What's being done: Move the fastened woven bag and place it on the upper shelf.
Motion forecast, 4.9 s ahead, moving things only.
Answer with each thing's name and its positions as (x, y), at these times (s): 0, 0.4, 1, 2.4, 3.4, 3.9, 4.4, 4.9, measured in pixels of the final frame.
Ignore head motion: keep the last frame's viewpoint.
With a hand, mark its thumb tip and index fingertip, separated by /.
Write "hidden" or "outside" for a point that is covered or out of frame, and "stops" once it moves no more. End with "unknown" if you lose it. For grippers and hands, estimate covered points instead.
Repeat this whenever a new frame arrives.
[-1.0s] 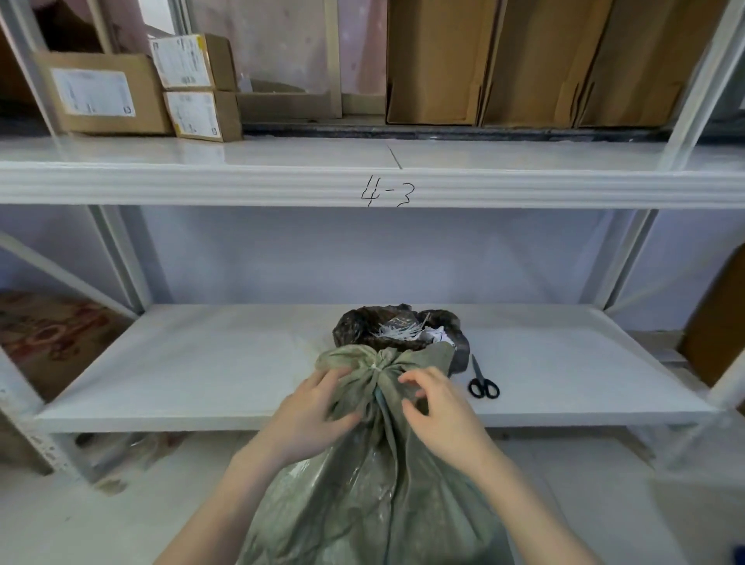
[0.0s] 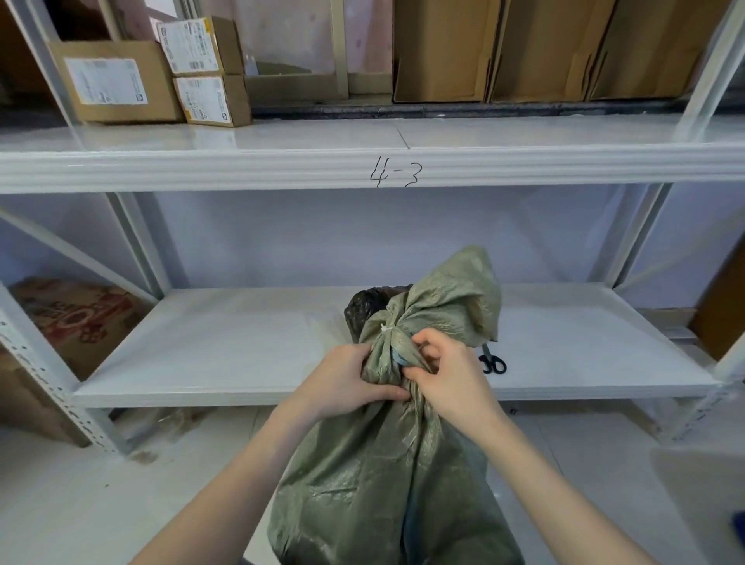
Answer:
green tied woven bag: (393, 466) (397, 438) (404, 388) hidden outside outside outside outside
left hand: (409, 394)/(396, 363) (402, 282)/(390, 281) outside unknown
right hand: (404, 369)/(401, 353) (421, 291)/(439, 257) (345, 115)/(398, 71) unknown

